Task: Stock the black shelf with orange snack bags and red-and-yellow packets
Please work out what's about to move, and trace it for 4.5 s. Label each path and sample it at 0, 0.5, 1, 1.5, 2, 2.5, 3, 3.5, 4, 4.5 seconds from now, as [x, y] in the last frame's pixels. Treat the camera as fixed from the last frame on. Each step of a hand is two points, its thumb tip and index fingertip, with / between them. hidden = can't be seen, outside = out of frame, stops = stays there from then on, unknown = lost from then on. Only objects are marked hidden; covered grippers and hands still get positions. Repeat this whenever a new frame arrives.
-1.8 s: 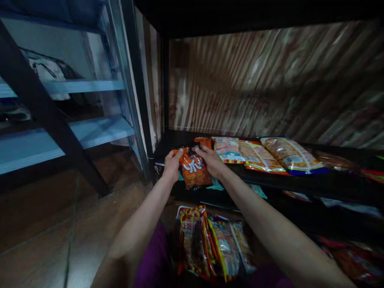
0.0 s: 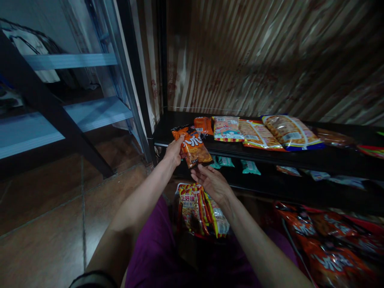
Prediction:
orange snack bag: [193, 147] [195, 151] [196, 152] [192, 151] [191, 160] [200, 159] [201, 160] [194, 157] [192, 164] [201, 163]
left hand: [184, 133]/[185, 138] [182, 136]/[186, 140] [190, 146]/[193, 147] [188, 148]/[184, 142] [186, 134]/[185, 136] [186, 135]/[183, 135] [190, 135]/[187, 141] [179, 135]/[192, 142] [181, 141]/[188, 139] [186, 142]/[184, 147]
right hand: [198, 166]/[203, 170] [198, 168]/[203, 168] [195, 170]/[199, 171] [209, 165]/[211, 166] [211, 170]/[215, 169] [223, 164]/[221, 165] [225, 163]/[223, 166] [201, 180]/[192, 173] [208, 172]/[214, 162] [219, 165]/[211, 168]

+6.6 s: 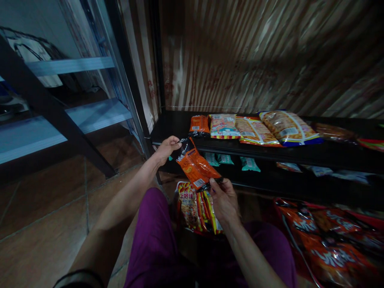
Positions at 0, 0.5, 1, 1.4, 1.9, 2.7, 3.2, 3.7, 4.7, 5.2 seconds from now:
orange snack bag: [196, 166] [195, 167] [201, 171] [203, 172] [199, 169] [204, 168] [191, 170] [193, 175] [192, 169] [190, 163]
left hand: [184, 145]/[180, 144] [186, 144]/[182, 144] [188, 146]/[182, 149] [191, 148]/[185, 149] [198, 142]/[190, 145] [195, 144]/[191, 149] [190, 147]/[187, 148] [195, 150]/[191, 152] [198, 143]/[193, 147] [188, 134]/[183, 138]
right hand: [211, 179]/[217, 182] [217, 178]/[218, 180] [224, 174]/[225, 178] [223, 177]/[226, 180] [206, 183]/[213, 164] [210, 176]/[210, 161] [202, 175]/[196, 167] [202, 165]/[199, 167] [198, 160]/[194, 163] [194, 151]/[192, 154]

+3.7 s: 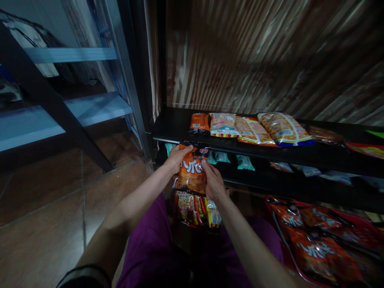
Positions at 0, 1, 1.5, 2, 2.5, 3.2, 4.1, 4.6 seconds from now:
orange snack bag: [193, 170] [191, 164] [189, 157] [183, 115] [177, 105] stops
left hand: [196, 145]/[191, 148] [199, 140]/[193, 143] [189, 131]/[184, 134] [177, 114]/[172, 110] [172, 106]/[170, 104] [169, 107]/[167, 105] stops
right hand: [202, 160]/[198, 162] [198, 155]/[194, 159] [194, 146]/[192, 150] [189, 107]/[187, 112] [179, 105]/[179, 103] [175, 107]/[178, 104] stops

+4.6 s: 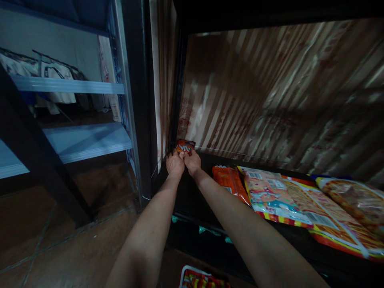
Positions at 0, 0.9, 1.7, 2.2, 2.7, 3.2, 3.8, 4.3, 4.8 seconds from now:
orange snack bag: [230, 183] [230, 183] [230, 183] [230, 183] [226, 180] [249, 201] outside outside outside
left hand: [182, 153]/[175, 149] [181, 153]/[174, 148] [180, 155]/[178, 149] [193, 157]/[195, 152] [221, 189]/[216, 175] [256, 244]/[238, 190] outside/[241, 258] outside outside
right hand: [186, 153]/[187, 149] [186, 152]/[187, 151] [185, 155]/[185, 152] [207, 158]/[205, 150] [231, 182]/[228, 170] [262, 218]/[257, 190] outside outside unknown

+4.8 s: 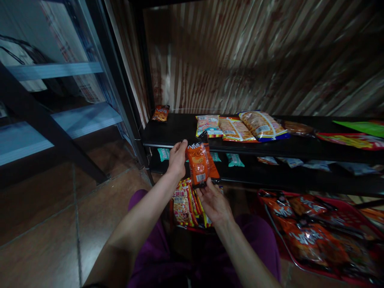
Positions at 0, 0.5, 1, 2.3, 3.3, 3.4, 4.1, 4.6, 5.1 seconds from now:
orange snack bag: [201, 163] [198, 163] [196, 158] [196, 163] [191, 165] [192, 165] [195, 166] [198, 172] [207, 166]
left hand: [188, 138]/[186, 147] [183, 141]/[183, 146] [181, 138]/[180, 142] [178, 142]/[178, 144] [184, 141]/[181, 141] [183, 140]/[182, 141] [188, 139]/[187, 141] [203, 145]/[200, 145] [193, 138]/[193, 135]
right hand: [206, 177]/[209, 178] [205, 179]/[208, 180] [197, 177]/[204, 182] [207, 178]/[209, 175] [207, 182]/[210, 181] [209, 181]/[212, 181] [212, 187]/[211, 190] [207, 174]/[205, 161] [212, 162]/[210, 159]

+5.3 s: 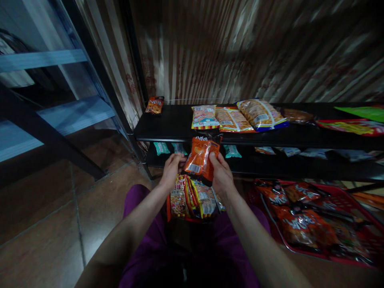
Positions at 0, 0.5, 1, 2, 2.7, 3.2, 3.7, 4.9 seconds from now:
orange snack bag: [203, 157] [204, 158] [201, 158] [194, 158] [191, 163] [185, 164] [184, 163] [184, 150]
left hand: [180, 152]/[183, 156] [200, 174]/[199, 173] [196, 175]/[200, 174] [201, 188]/[201, 172] [181, 151]/[183, 153] [173, 145]/[172, 148] [173, 138]/[170, 145] [181, 170]/[180, 151]
right hand: [210, 152]/[209, 150] [212, 152]/[211, 150] [208, 153]/[209, 149] [202, 167]/[202, 160] [200, 168]/[196, 163] [201, 171]/[195, 168] [194, 176]/[195, 170] [190, 165]/[191, 162]

